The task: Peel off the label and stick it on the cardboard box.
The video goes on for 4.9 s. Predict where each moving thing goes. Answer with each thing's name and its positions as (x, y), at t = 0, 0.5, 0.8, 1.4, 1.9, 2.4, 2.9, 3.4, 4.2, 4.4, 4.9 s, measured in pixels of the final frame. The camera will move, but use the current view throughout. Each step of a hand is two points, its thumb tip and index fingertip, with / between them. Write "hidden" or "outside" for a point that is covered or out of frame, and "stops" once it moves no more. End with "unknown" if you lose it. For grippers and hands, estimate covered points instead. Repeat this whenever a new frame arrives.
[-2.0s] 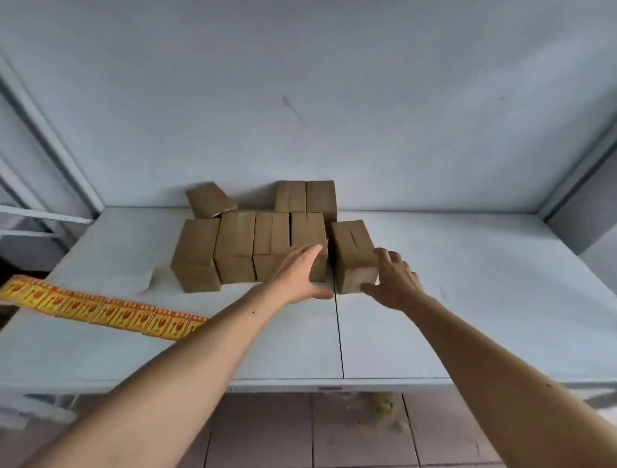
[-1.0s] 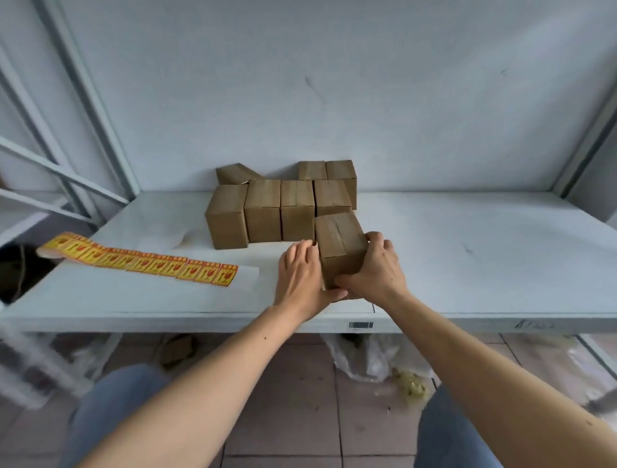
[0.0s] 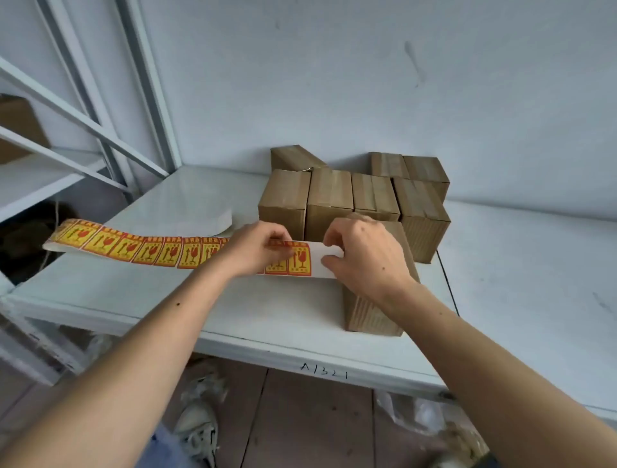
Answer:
strip of red and yellow fragile labels: (174, 252) (178, 284) (185, 290) (176, 289) (176, 295) (198, 303) (206, 304) (216, 305) stops
red and yellow fragile label: (300, 259) (326, 225) (327, 222) (326, 225) (337, 207) (383, 232) (386, 234) (388, 237) (387, 243) stops
red and yellow fragile label: (278, 261) (302, 240) (306, 238) (305, 240) (299, 243) (296, 266) (288, 263) (281, 260) stops
red and yellow fragile label: (266, 264) (278, 253) (283, 252) (281, 254) (277, 257) (271, 263) (266, 268) (262, 273) stops
red and yellow fragile label: (245, 270) (257, 265) (261, 266) (258, 268) (257, 272) (249, 276) (242, 279) (241, 284) stops
left hand: (298, 252)/(295, 251) (315, 221)/(317, 210) (316, 217)/(320, 205) (320, 224)/(317, 197) (301, 220)/(301, 211) (294, 256)/(305, 239) (328, 228)/(332, 227) (362, 235)/(358, 208) (388, 244)/(362, 209) (389, 249)/(364, 218) (387, 248)/(365, 226)
right hand: (324, 251)/(325, 238) (329, 220)/(336, 206) (324, 217)/(338, 201) (327, 215)/(331, 202) (354, 193)/(354, 195) (386, 227)/(391, 220) (385, 224)/(396, 220) (384, 228)/(399, 217) (388, 232)/(399, 207) (380, 232)/(402, 208) (386, 239)/(399, 222)

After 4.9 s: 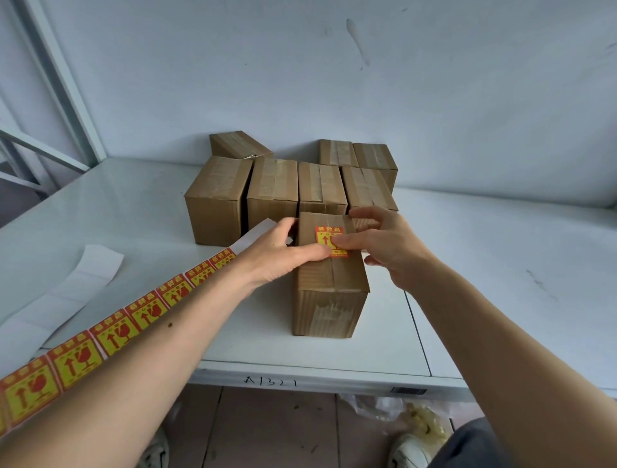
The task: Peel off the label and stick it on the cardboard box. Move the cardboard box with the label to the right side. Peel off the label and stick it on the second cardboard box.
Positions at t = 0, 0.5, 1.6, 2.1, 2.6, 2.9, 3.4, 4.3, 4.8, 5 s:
small brown cardboard box: (329, 277) (333, 278) (442, 210) stops
small brown cardboard box: (368, 191) (368, 191) (368, 191) (416, 225) (368, 292) (329, 278) stops
strip of red and yellow fragile labels: (121, 328) (121, 328) (121, 328) (121, 328) (121, 328) (121, 328) (30, 366) (165, 305) (176, 305) (184, 302)
red and yellow fragile label: (332, 241) (332, 241) (454, 187) stops
red and yellow fragile label: (224, 259) (224, 259) (224, 259) (224, 259) (224, 259) (224, 259) (230, 267) (263, 217) (274, 218) (279, 216)
red and yellow fragile label: (202, 275) (202, 275) (202, 275) (202, 275) (202, 275) (202, 275) (208, 283) (241, 241) (253, 241) (258, 239)
red and yellow fragile label: (176, 290) (176, 290) (176, 290) (176, 290) (176, 290) (176, 290) (192, 281) (221, 264) (232, 262) (236, 261)
left hand: (331, 243)/(310, 219) (331, 236)/(318, 225) (371, 234)/(350, 169) (380, 253)/(368, 190) (355, 317)/(325, 238) (294, 309)/(287, 239) (220, 273)/(205, 255) (246, 200)/(255, 215) (259, 215)/(270, 203) (261, 210)/(268, 199)
right hand: (330, 233)/(345, 213) (327, 264)/(346, 224) (435, 213)/(460, 187) (381, 250)/(415, 206) (345, 324)/(380, 245) (316, 316)/(352, 239) (305, 259)/(329, 222) (260, 207)/(269, 192) (269, 210)/(271, 200) (272, 205)/(278, 201)

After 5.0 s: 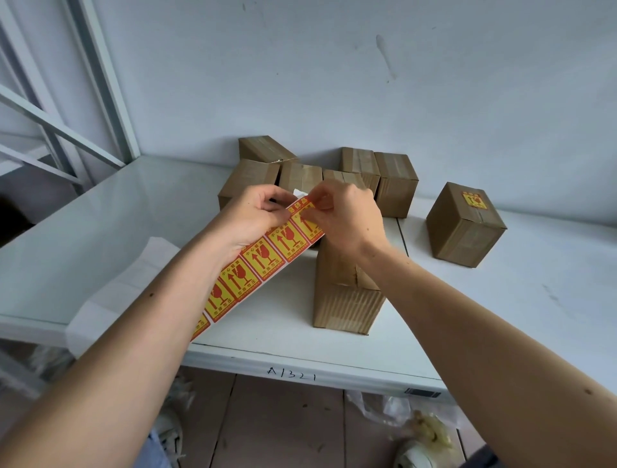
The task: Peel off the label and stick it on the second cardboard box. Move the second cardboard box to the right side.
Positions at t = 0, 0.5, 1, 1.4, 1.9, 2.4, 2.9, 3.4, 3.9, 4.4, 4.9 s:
small brown cardboard box: (346, 285) (346, 285) (346, 285) (346, 285) (346, 285) (346, 285) (346, 285) (359, 283) (410, 281) (460, 253) (472, 225)
strip of red and yellow fragile labels: (227, 291) (226, 288) (164, 313) (170, 310) (174, 309) (172, 312) (178, 308) (187, 308) (276, 308) (308, 320) (375, 330)
red and yellow fragile label: (307, 219) (336, 197) (353, 236) (352, 237) (352, 242) (353, 245) (353, 242) (360, 248) (421, 248) (469, 223) (474, 201)
red and yellow fragile label: (287, 239) (284, 235) (277, 276) hidden hidden hidden hidden hidden (335, 286) (385, 276) (409, 266)
red and yellow fragile label: (263, 259) (259, 255) (255, 288) hidden hidden hidden hidden hidden (304, 293) (353, 288) (390, 290)
left hand: (291, 212)/(298, 202) (283, 203)/(281, 196) (299, 236)/(289, 256) (325, 221)/(298, 259) (334, 229)/(303, 265) (335, 230)/(303, 255) (335, 230)/(305, 252) (342, 234)/(309, 251) (374, 239)/(353, 260) (400, 257)/(400, 236) (405, 265)/(408, 234)
right hand: (302, 208)/(308, 205) (343, 188)/(344, 192) (354, 228)/(365, 223) (351, 229)/(367, 216) (345, 234)/(364, 213) (341, 220)/(375, 213) (344, 244)/(376, 221) (354, 266)/(367, 235) (394, 297)/(421, 243) (443, 261)/(468, 228) (466, 218)/(485, 195)

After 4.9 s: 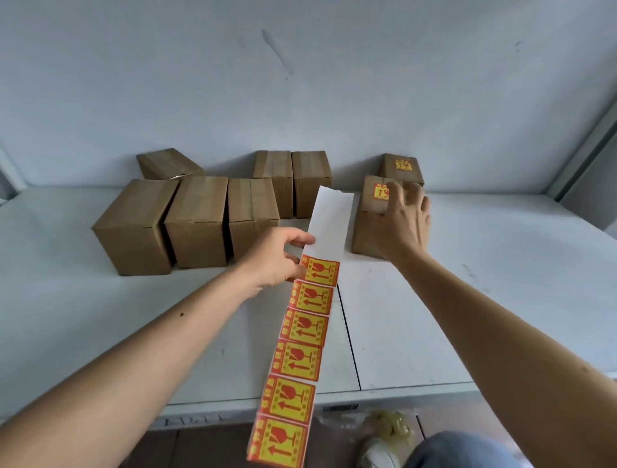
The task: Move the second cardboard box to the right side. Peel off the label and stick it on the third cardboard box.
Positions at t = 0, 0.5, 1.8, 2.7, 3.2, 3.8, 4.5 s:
strip of red and yellow fragile labels: (301, 343) (281, 349) (60, 296) (94, 323) (100, 333) (97, 337) (98, 339)
red and yellow fragile label: (320, 271) (338, 220) (267, 299) (261, 285) (267, 280) (264, 284) (272, 291)
red and yellow fragile label: (312, 297) (324, 249) (237, 301) (239, 290) (242, 291) (239, 296) (245, 301)
left hand: (313, 272)/(317, 238) (302, 335)/(298, 300) (196, 289)/(216, 271) (244, 276)/(237, 261) (249, 269)/(250, 266) stops
right hand: (375, 211)/(391, 185) (337, 195)/(357, 196) (319, 252)/(354, 234) (262, 285)/(273, 262) (267, 281)/(280, 256) (263, 280)/(265, 261) (267, 276)/(252, 270)

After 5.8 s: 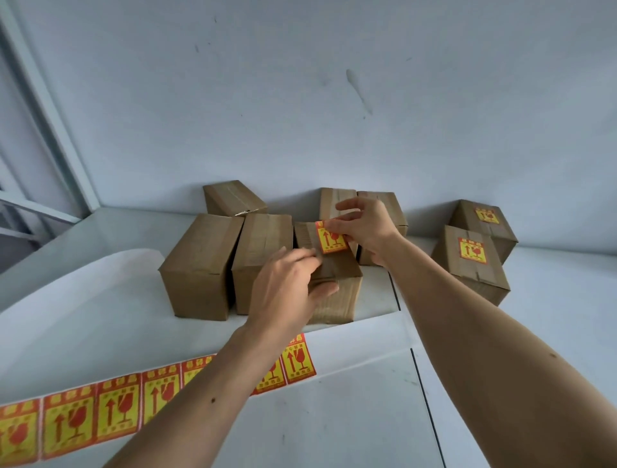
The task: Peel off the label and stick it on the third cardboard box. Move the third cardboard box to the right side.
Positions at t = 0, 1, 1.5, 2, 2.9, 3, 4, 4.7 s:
small brown cardboard box: (331, 270) (331, 270) (331, 270) (331, 270) (415, 286) (437, 289) (472, 260) (472, 260)
small brown cardboard box: (388, 210) (388, 210) (388, 210) (388, 210) (388, 210) (388, 210) (385, 227) (402, 251)
red and yellow fragile label: (332, 237) (325, 240) (328, 243) (327, 243) (417, 254) (440, 256) (478, 241) (478, 241)
left hand: (340, 279)/(327, 253) (341, 278)/(328, 256) (342, 280)/(329, 255) (336, 283)/(323, 255) (419, 308)/(410, 250) (443, 310)/(433, 257) (374, 254)/(366, 203) (387, 273)/(389, 225)
right hand: (324, 223)/(336, 210) (317, 235)/(332, 206) (324, 224)/(344, 211) (322, 248)/(355, 234) (413, 299)/(441, 267) (436, 308)/(465, 269) (396, 250)/(408, 227) (399, 276)/(412, 256)

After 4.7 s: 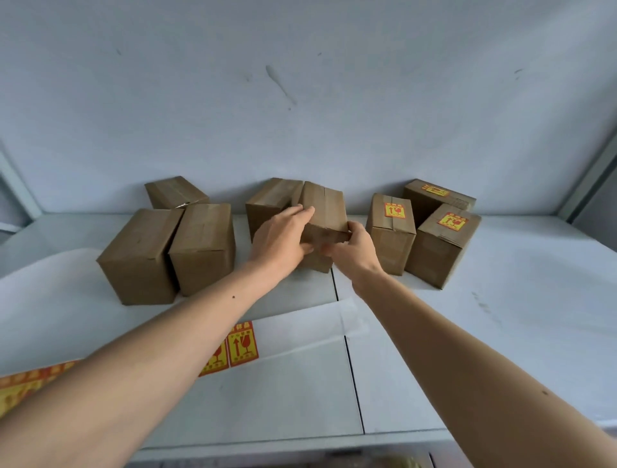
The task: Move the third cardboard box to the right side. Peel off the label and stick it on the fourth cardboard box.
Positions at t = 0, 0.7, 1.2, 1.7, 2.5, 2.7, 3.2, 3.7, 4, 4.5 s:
small brown cardboard box: (323, 224) (278, 257) (278, 257) (278, 257) (281, 256) stops
strip of red and yellow fragile labels: (58, 376) (64, 391) (48, 399) (57, 385) (68, 387) stops
red and yellow fragile label: (242, 344) (244, 341) (244, 339) (250, 337) (284, 217) (286, 222) (285, 227) (285, 229) stops
left hand: (311, 244)/(309, 202) (253, 352)/(243, 306) (236, 357)/(240, 335) (230, 354)/(240, 321) (290, 265)/(266, 231) (292, 264)/(269, 233) (293, 264)/(270, 235) (293, 265)/(278, 236) (294, 267)/(278, 240) (292, 267)/(270, 241)
right hand: (322, 245)/(336, 229) (281, 316)/(289, 316) (249, 334)/(256, 316) (252, 323)/(254, 323) (287, 214)/(295, 205) (288, 218)/(296, 210) (286, 222)/(293, 212) (285, 223)/(289, 206) (279, 217)/(296, 202) (282, 223)/(318, 211)

